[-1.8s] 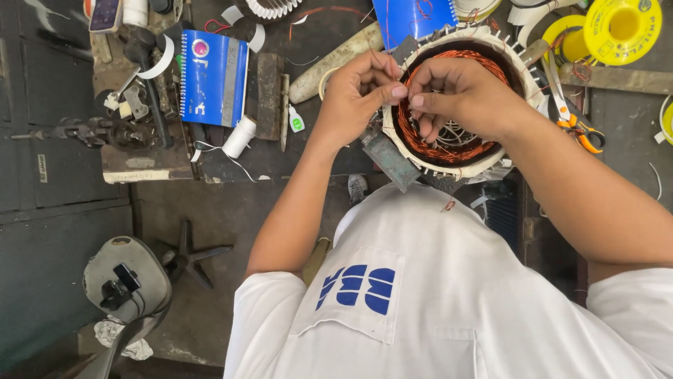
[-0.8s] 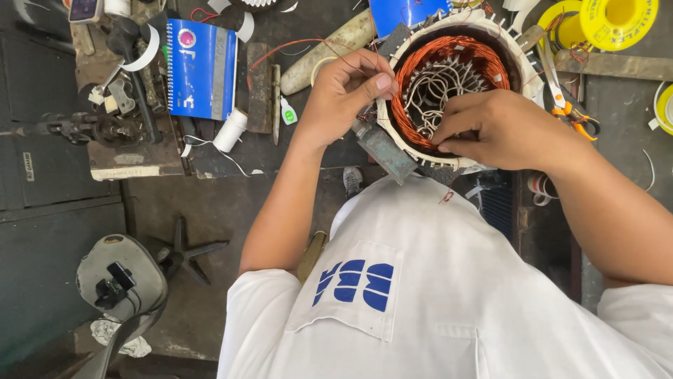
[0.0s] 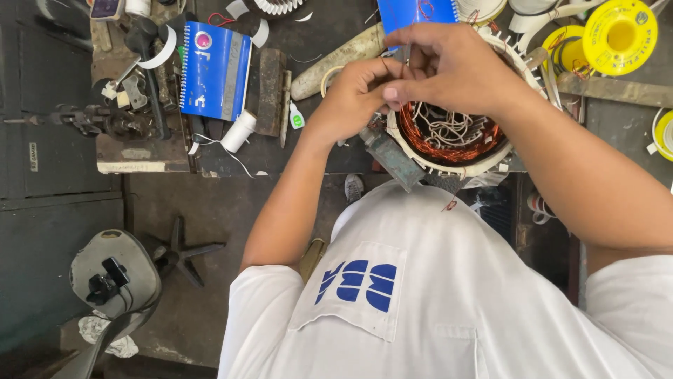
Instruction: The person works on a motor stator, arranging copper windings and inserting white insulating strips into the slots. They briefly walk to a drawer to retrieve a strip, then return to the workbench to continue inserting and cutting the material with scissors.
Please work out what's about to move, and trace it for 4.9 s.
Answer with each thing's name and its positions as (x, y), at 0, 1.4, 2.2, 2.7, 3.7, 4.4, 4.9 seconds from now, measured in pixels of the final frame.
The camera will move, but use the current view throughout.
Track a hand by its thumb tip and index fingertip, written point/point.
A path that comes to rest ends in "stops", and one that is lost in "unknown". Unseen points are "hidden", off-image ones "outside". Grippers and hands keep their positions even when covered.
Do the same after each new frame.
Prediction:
thin copper lead wire: (406, 61) (407, 65) (399, 71) (410, 68) (486, 86) (486, 86) hidden
left hand: (404, 83)/(408, 90) (409, 74)/(420, 78) (402, 76)/(410, 86) (401, 77)/(411, 73) (378, 81)/(389, 62) (454, 123)/(473, 99) (431, 146)/(424, 123)
right hand: (388, 95)/(385, 43) (419, 69)/(411, 69) (415, 59)/(421, 71) (433, 63)/(425, 57) (500, 195)/(488, 180) (557, 198)/(557, 191) (585, 234)/(581, 234)

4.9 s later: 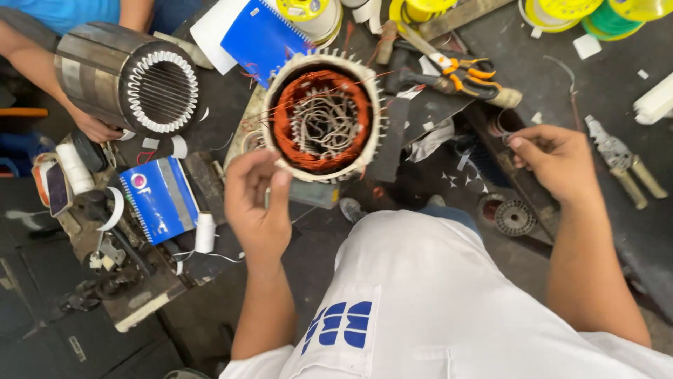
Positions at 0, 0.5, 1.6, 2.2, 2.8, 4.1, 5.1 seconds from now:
left hand: (284, 171)/(271, 156) (514, 235)/(511, 231) (377, 220)/(381, 212) (401, 220)/(407, 215) (669, 340)/(669, 343) outside outside
right hand: (514, 141)/(511, 142) (576, 147)/(571, 147) (431, 191)/(418, 182) (445, 204)/(439, 199) outside outside outside

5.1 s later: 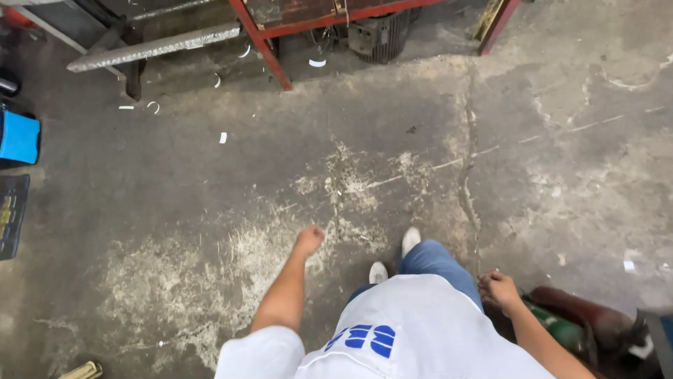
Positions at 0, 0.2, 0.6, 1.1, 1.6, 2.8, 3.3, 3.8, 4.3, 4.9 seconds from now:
white insulating sleeve strip: hidden hidden hidden hidden hidden hidden hidden (361, 8) outside outside
wide wooden drawer of strips: (363, 8) (363, 8) (363, 8) (363, 8) (389, 7) (395, 40) stops
left hand: (323, 233)/(324, 234) (332, 145)/(335, 148) (353, 65)/(354, 68) outside/(330, 1) outside/(341, 2) (353, 21)/(355, 30) outside outside outside outside
right hand: (481, 278)/(478, 278) (470, 236)/(467, 236) (438, 47)/(438, 53) outside outside outside outside (374, 4)/(374, 3) outside outside

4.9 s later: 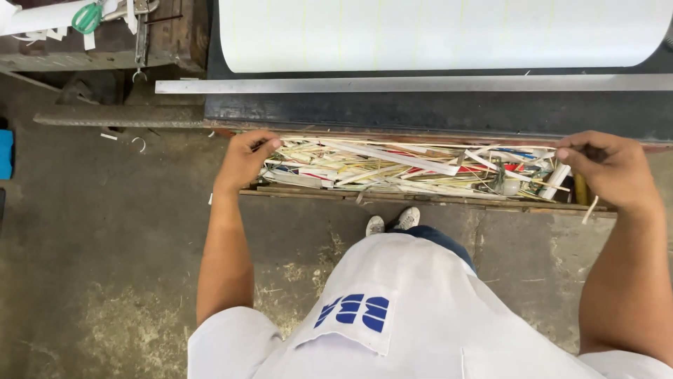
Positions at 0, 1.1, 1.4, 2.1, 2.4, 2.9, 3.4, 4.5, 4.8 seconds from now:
white insulating sleeve strip: (421, 144) outside (559, 3) (487, 343) outside outside outside outside outside
left hand: (279, 142)/(281, 144) (443, 34)/(452, 29) (479, 21)/(490, 24) (505, 310)/(521, 313) outside outside outside outside outside
right hand: (560, 152)/(558, 147) outside (551, 15)/(561, 7) (494, 342)/(499, 343) outside outside outside outside outside

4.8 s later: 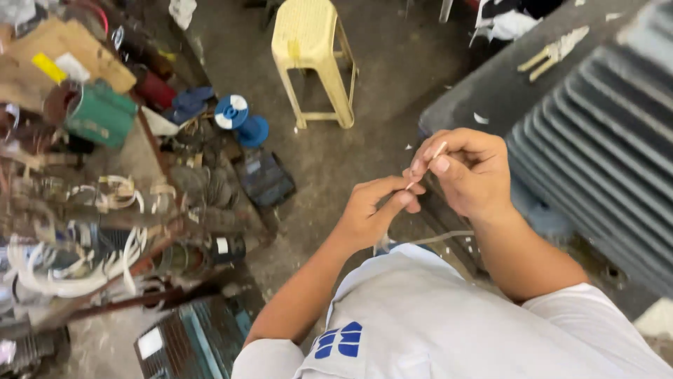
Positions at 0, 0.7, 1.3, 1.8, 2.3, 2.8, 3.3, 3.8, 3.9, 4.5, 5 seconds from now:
white insulating sleeve strip: (426, 174) outside outside outside outside outside outside outside outside outside outside
left hand: (410, 194)/(421, 195) outside outside outside outside outside outside outside outside outside outside
right hand: (433, 160)/(427, 158) outside outside outside outside outside outside outside outside outside outside

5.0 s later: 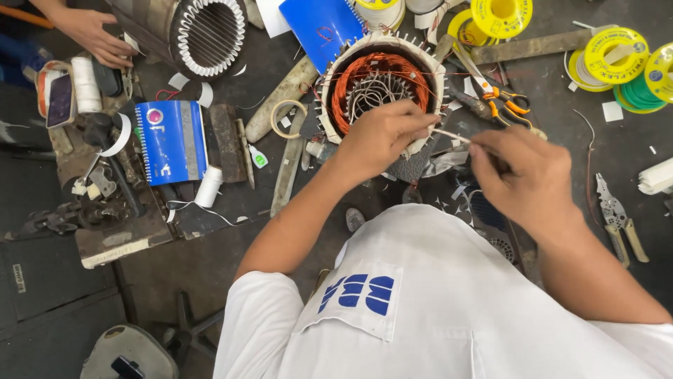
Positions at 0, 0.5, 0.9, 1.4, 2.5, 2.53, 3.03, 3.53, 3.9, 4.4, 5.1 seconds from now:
white insulating sleeve strip: (454, 137) (456, 139) (484, 123) (499, 108) (519, 82) (519, 82) (515, 84) (579, 125) (577, 187) outside (604, 95)
left hand: (425, 133)/(440, 118) (431, 135)/(451, 125) (430, 135)/(452, 125) (432, 136)/(453, 124) (477, 109)/(490, 98) (478, 108)/(490, 98) (478, 107)/(492, 100) (588, 134)/(595, 118) (592, 146)/(594, 157) outside (490, 109)/(490, 107)
right hand: (478, 145)/(474, 144) (479, 138)/(479, 141) (514, 121)/(516, 101) (535, 94)/(526, 92) (539, 77)/(541, 70) (539, 78)/(541, 71) (546, 77)/(539, 75) (598, 114)/(593, 116) (581, 148)/(591, 146) outside (519, 131)/(514, 126)

